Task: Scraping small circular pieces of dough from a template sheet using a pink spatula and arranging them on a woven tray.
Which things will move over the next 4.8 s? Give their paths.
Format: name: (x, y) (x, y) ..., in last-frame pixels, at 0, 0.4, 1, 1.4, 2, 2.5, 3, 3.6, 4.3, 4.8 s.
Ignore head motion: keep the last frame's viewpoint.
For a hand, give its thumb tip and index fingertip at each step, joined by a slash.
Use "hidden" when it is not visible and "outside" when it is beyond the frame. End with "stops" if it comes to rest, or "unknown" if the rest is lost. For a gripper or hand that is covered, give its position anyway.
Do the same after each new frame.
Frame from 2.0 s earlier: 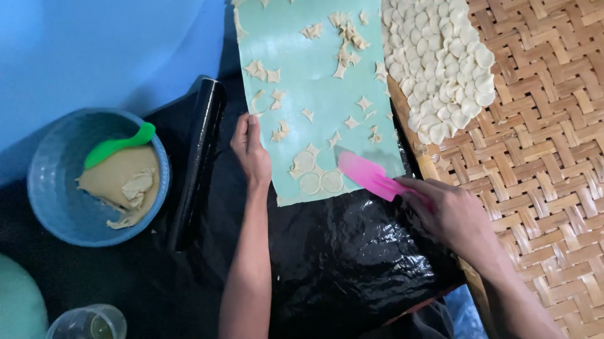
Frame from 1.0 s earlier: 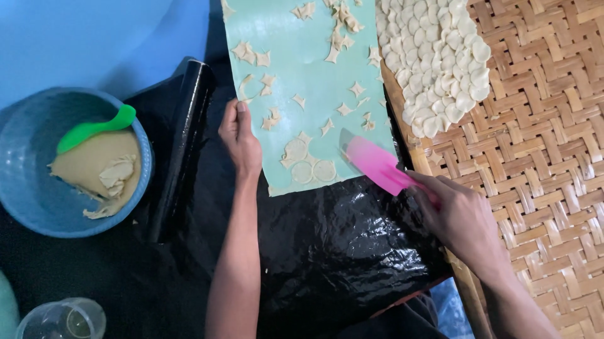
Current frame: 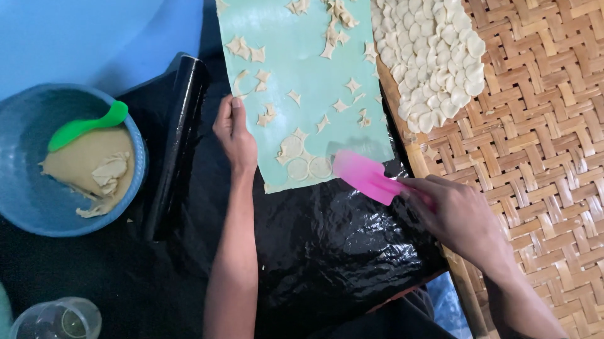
pink spatula: (372, 180) (364, 177) (356, 177) (399, 124) outside outside outside (340, 163) (340, 167) (337, 177)
round dough piece: (320, 167) (320, 167) (318, 167) (366, 99) outside outside outside outside hidden hidden
left hand: (236, 101)/(247, 96) (236, 100)/(250, 97) (237, 99)/(249, 96) (238, 97)/(251, 96) (248, 87)/(260, 87) (249, 89)/(260, 87) (244, 86)/(257, 81) (238, 95)/(248, 87) stops
right hand: (406, 196)/(402, 181) (390, 187)/(393, 181) (386, 184)/(384, 177) (428, 143)/(420, 139) (497, 5)/outside (504, 14)/outside (488, 37)/(496, 12) (371, 178)/(366, 161) (374, 188)/(362, 163) (384, 192)/(357, 173)

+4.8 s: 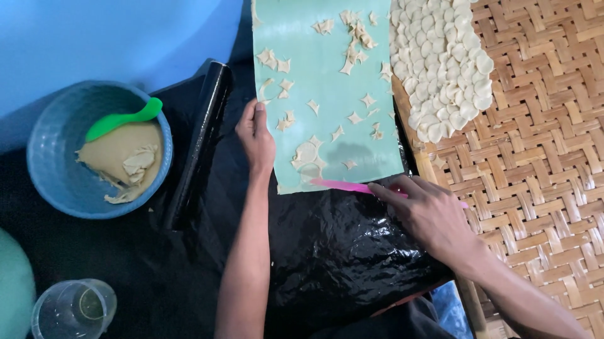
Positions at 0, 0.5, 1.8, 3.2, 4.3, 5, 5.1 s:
pink spatula: (351, 186) (356, 183) (349, 175) (275, 170) (308, 148) (342, 170) (354, 174)
right hand: (398, 204)/(372, 184) (387, 203)/(378, 181) (377, 182)/(372, 170) (301, 190)/(309, 182) (326, 175)/(332, 170) (367, 180)/(369, 172) (381, 183)/(386, 177)

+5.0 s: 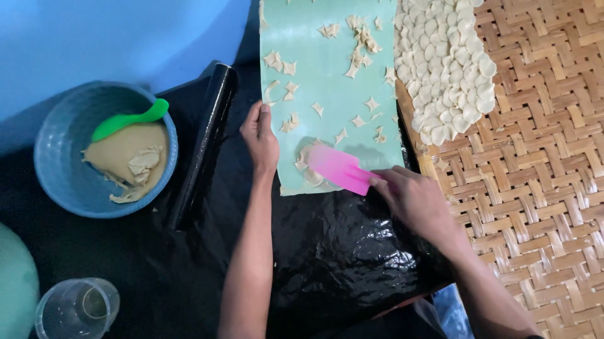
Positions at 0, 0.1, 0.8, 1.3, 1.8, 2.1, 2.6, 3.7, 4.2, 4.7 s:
pink spatula: (345, 172) (357, 177) (347, 171) (339, 167) (363, 143) (493, 50) (519, 14) (529, 10) (528, 17) (404, 125)
round dough piece: (313, 175) (313, 175) (313, 175) (309, 174) (333, 139) (476, 20) outside outside outside outside
left hand: (264, 106)/(271, 99) (264, 106)/(272, 99) (266, 107)/(273, 97) (266, 105)/(273, 97) (268, 104)/(275, 98) (273, 100)/(280, 92) (279, 98)/(288, 88) (279, 100)/(288, 90) (277, 96)/(284, 89) (274, 100)/(283, 97)
right hand: (370, 183)/(373, 175) (384, 186)/(389, 180) (372, 176)/(380, 169) (362, 164)/(360, 155) (391, 154)/(391, 148) (502, 86)/(502, 79) (531, 45)/(533, 37) (534, 51)/(533, 33) (534, 60)/(538, 46) (431, 150)/(430, 139)

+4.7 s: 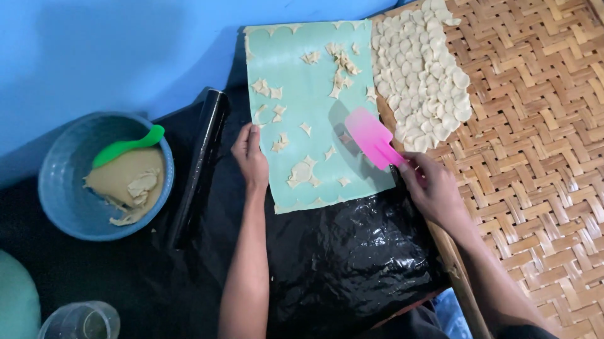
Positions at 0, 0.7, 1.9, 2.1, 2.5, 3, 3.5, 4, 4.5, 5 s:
pink spatula: (376, 143) (317, 187) (333, 197) (333, 188) (342, 171) (332, 179) (362, 157) (381, 168) (331, 186) (329, 188)
small clump of dough scraps: hidden hidden hidden hidden hidden (306, 165) (341, 136) (347, 142) stops
right hand: (402, 165)/(401, 155) (345, 201)/(344, 191) (369, 216)/(357, 198) (367, 212)/(358, 194) (372, 189)/(372, 180) (359, 198)/(357, 188) (381, 183)/(386, 175) (399, 195)/(408, 186) (355, 198)/(356, 189) (354, 199)/(352, 199)

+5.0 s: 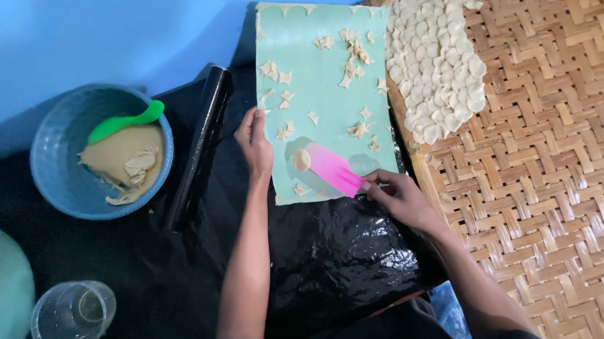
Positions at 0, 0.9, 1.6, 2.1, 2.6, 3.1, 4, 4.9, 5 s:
pink spatula: (340, 174) (497, 32) (510, 30) (429, 139) (385, 174) (399, 185) (360, 212) (302, 259) (297, 263)
mint green template sheet: (326, 103) (333, 105) (330, 107) (306, 144) (295, 155) (301, 166) (304, 167) stops
round dough piece: (301, 160) (486, 0) (471, 20) stops
small clump of dough scraps: (375, 143) (375, 143) (375, 143) (375, 143) (375, 143) (375, 143) (334, 217) (283, 261) (278, 266)
left hand: (258, 111)/(266, 104) (269, 107)/(279, 100) (265, 112)/(275, 103) (237, 144)/(246, 136) (228, 166)/(233, 159) (241, 253)/(236, 244) (260, 277)/(259, 259) (274, 278)/(280, 263) (273, 279)/(282, 266)
right hand: (365, 187)/(362, 187) (504, 57)/(505, 55) (519, 67)/(525, 54) (452, 172)/(452, 157) (415, 200)/(412, 185) (423, 212)/(423, 196) (394, 236)/(386, 216) (336, 277)/(330, 260) (331, 280)/(324, 262)

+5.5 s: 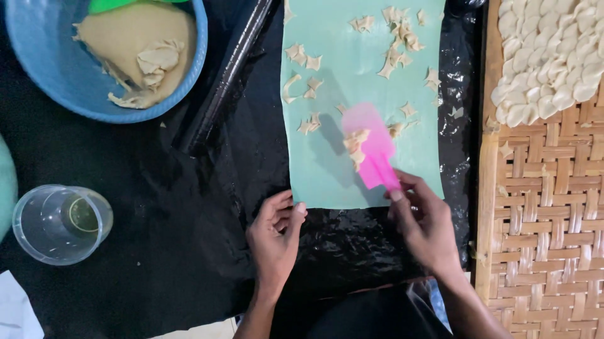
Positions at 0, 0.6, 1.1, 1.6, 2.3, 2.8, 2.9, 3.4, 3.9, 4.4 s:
pink spatula: (373, 151) (393, 142) (455, 88) (384, 144) (437, 103) (399, 81) (418, 78) (392, 102) (472, 33) outside
mint green template sheet: (362, 99) (361, 99) (349, 113) (347, 113) (335, 123) (343, 128) (343, 126) (341, 130) (339, 135) (345, 131)
large clump of dough scraps: (399, 39) (399, 39) (399, 39) (399, 39) (399, 39) (399, 39) (401, 83) (375, 99) (363, 118) (363, 118)
small clump of dough scraps: (356, 147) (384, 135) (387, 141) stops
left hand: (299, 205)/(295, 193) (299, 202)/(292, 188) (286, 190)/(300, 214) (286, 191)/(301, 213) (282, 199)/(294, 213) (283, 199)/(293, 210) (283, 198)/(293, 211) (283, 199)/(293, 207) (281, 203)/(289, 208) (284, 198)/(293, 206)
right hand: (394, 195)/(392, 173) (418, 186)/(418, 159) (476, 125)/(481, 103) (430, 193)/(418, 156) (451, 142)/(456, 117) (443, 141)/(427, 99) (450, 134)/(450, 94) (423, 144)/(419, 111) (441, 91)/(463, 89) (453, 1)/outside

